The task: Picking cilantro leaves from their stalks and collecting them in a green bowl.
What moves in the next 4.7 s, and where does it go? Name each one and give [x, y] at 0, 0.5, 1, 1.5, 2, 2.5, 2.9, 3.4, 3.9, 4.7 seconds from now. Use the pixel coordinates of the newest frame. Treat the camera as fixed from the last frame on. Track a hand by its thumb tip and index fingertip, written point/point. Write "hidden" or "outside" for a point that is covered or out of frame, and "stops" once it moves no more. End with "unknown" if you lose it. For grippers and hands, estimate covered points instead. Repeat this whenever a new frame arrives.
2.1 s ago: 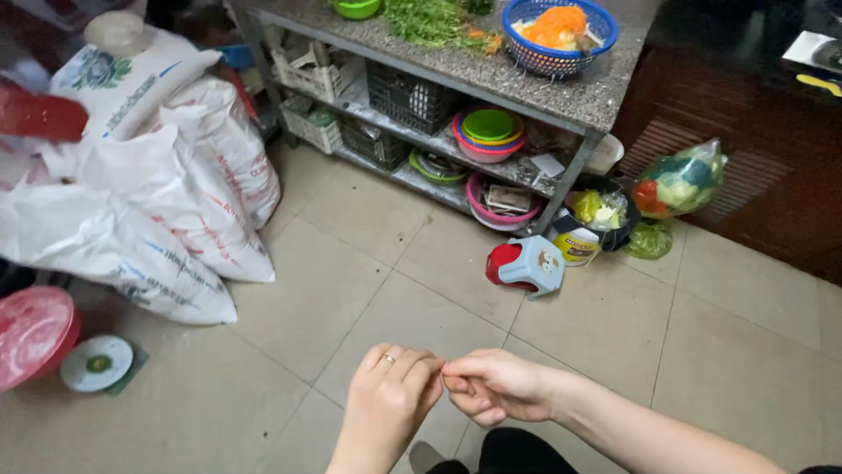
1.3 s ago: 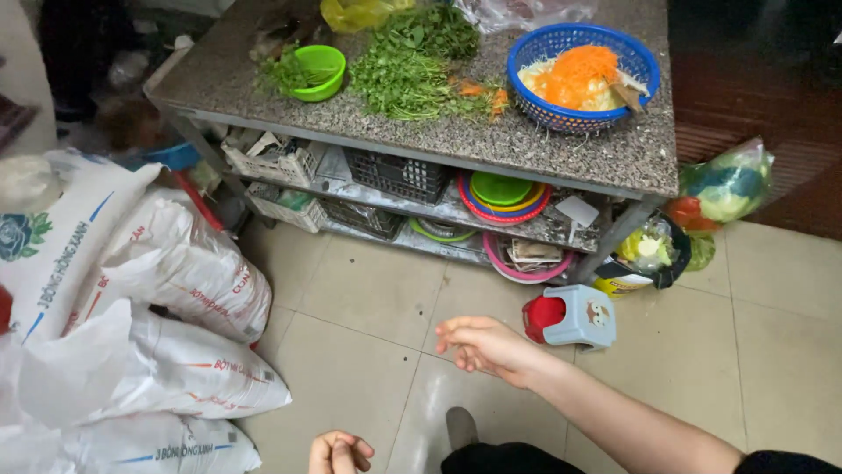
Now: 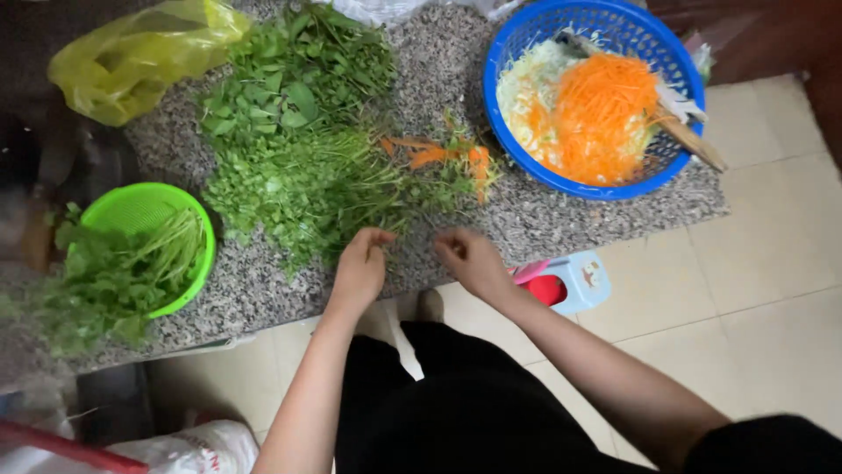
cilantro sprig: hidden [402, 235] [403, 224] [482, 189] [363, 194] [369, 202] [375, 203] [373, 189] stops
left hand: [372, 247]/[392, 237] [370, 231]/[383, 231] [346, 220]/[360, 222] [341, 199]/[351, 197] [345, 147]/[391, 194] [370, 206]/[385, 213] [371, 212]/[381, 213] [357, 201]/[362, 204] [363, 200]/[370, 204] [365, 196]/[374, 203]
right hand: [436, 247]/[438, 242] [419, 223]/[421, 223] [441, 215]/[446, 217] [528, 169]/[532, 166] [409, 159]/[408, 151] [398, 169]/[396, 163] [399, 175]/[396, 168] [403, 183]/[402, 177] [403, 198]/[401, 194] [401, 197]/[395, 194]

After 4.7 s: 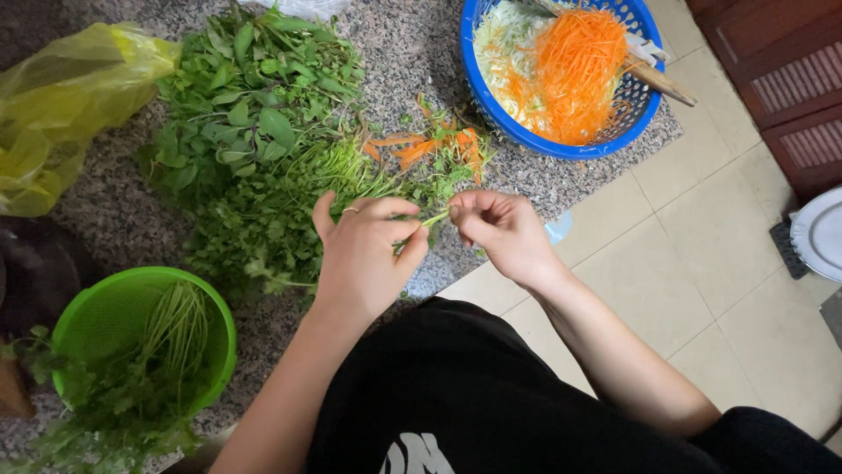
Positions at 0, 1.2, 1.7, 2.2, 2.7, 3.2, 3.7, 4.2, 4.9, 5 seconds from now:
cilantro sprig: [426, 224] hidden hidden outside outside outside outside outside [491, 472] [447, 463]
right hand: [453, 221]/[444, 219] [755, 446]/[724, 436] outside outside outside outside outside outside [558, 261]/[542, 265] [529, 229]/[514, 231]

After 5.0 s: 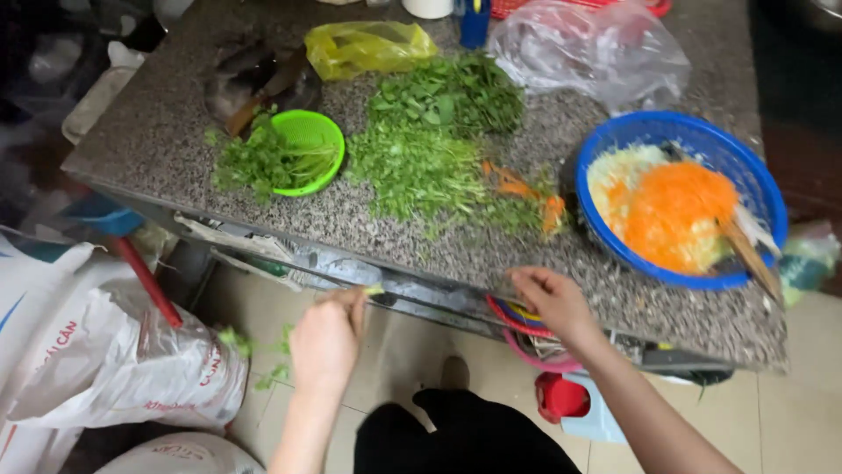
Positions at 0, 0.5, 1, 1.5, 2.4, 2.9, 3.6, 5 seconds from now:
cilantro sprig: [292, 342] [259, 146] [316, 153] hidden hidden hidden hidden hidden
thin cilantro sprig: hidden hidden hidden [437, 221] [443, 191] [440, 188] [427, 179] [404, 132]
left hand: [362, 296]/[361, 298] [305, 140]/[306, 140] [324, 166]/[313, 145] [415, 189]/[424, 192] [439, 201]/[444, 213] [429, 187]/[433, 197] [420, 181]/[423, 192] [393, 140]/[402, 148]
right hand: [516, 277]/[507, 276] [479, 211]/[477, 211] [466, 212]/[469, 209] [457, 210]/[455, 210] [448, 183]/[449, 180] [459, 195]/[455, 193] [457, 227]/[461, 225] [458, 185]/[459, 184]

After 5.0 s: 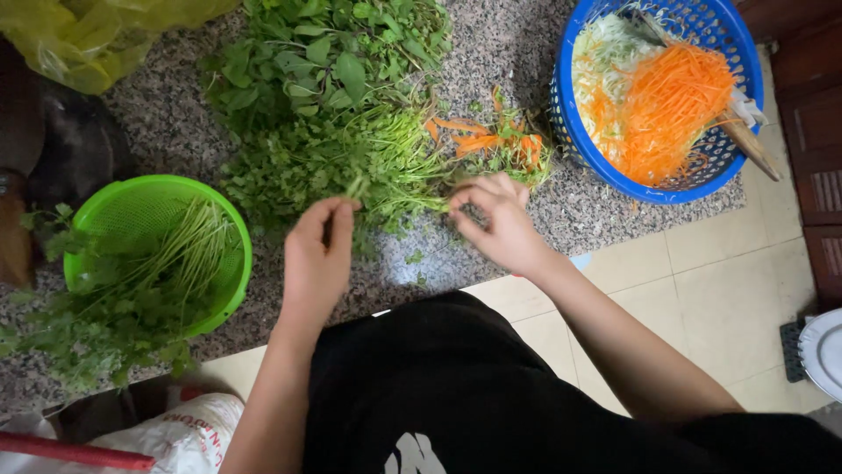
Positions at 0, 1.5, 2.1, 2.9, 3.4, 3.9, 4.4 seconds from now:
cilantro sprig: [414, 204] [431, 214] [425, 212] [208, 238] hidden hidden hidden
leafy cilantro sprig: hidden hidden hidden hidden [421, 207] [435, 231] [456, 232]
left hand: [348, 215]/[363, 214] [417, 221]/[422, 221] [419, 223]/[419, 218] [191, 236]/[182, 231] [260, 229]/[246, 198] [414, 247]/[438, 215] [369, 208]/[410, 173]
right hand: [450, 213]/[449, 210] [460, 222]/[456, 217] [489, 200]/[484, 205] [469, 217]/[470, 208] [449, 213]/[453, 208] [452, 250]/[455, 242] [516, 248]/[509, 248]

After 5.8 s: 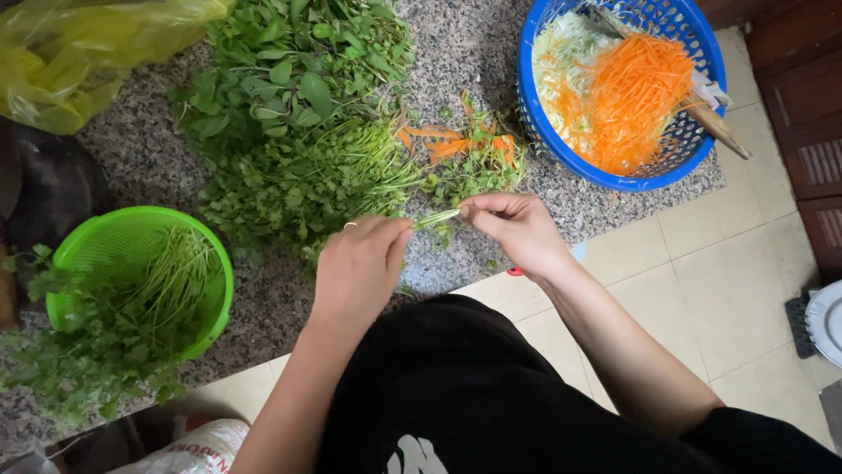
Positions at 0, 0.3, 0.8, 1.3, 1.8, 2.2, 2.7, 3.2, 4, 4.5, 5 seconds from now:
leafy cilantro sprig: [421, 224] [406, 225] [397, 253] [407, 247] [412, 240] [427, 232] [421, 233] [435, 240] [427, 233] [430, 239] [196, 227]
left hand: [409, 233]/[407, 229] [397, 235]/[397, 233] [400, 229]/[418, 236] [409, 235]/[422, 236] [411, 234]/[425, 238] [416, 240]/[425, 237] [420, 232]/[425, 225] [438, 257]/[436, 241] [414, 238]/[423, 237] [417, 242]/[425, 242] [192, 254]/[193, 242]
right hand: [465, 219]/[456, 210] [489, 200]/[488, 200] [480, 180]/[475, 183] [445, 207]/[441, 207] [448, 209]/[447, 211] [457, 199]/[458, 203] [432, 242]/[429, 242] [478, 184]/[469, 191] [451, 215]/[442, 206] [451, 221]/[446, 219] [527, 166]/[532, 152]

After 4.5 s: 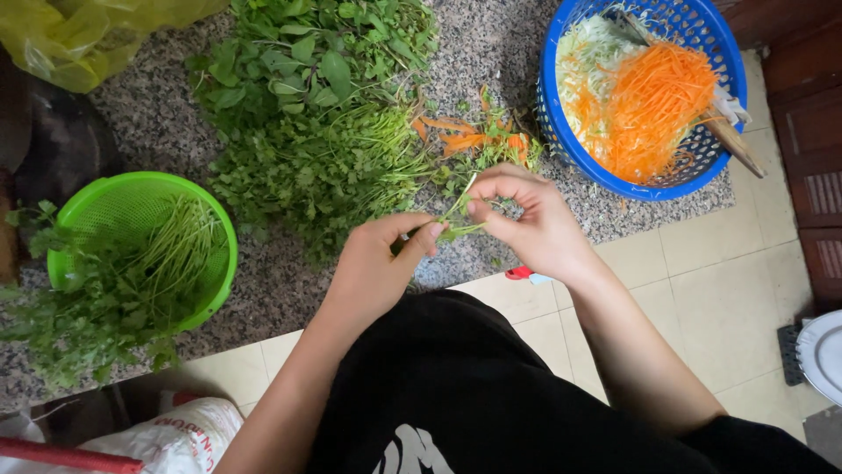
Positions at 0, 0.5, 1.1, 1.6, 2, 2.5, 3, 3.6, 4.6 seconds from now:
leafy cilantro sprig: [445, 226] [210, 194] [184, 234] hidden hidden hidden hidden hidden hidden
small bunch of cilantro: hidden hidden hidden hidden hidden hidden [379, 229] [366, 240] [347, 244]
left hand: [432, 229]/[439, 230] [204, 221]/[206, 209] [188, 257]/[173, 236] outside [305, 243]/[321, 229] [382, 234]/[390, 217] [330, 183]/[337, 158] [396, 234]/[406, 220] [382, 231]/[377, 243]
right hand: [467, 210]/[463, 207] [546, 163]/[552, 149] [509, 179]/[510, 170] [491, 185]/[490, 179] [464, 196]/[463, 191] [436, 189]/[424, 162] [437, 216]/[429, 215] [419, 201]/[417, 197] [412, 210]/[413, 206]

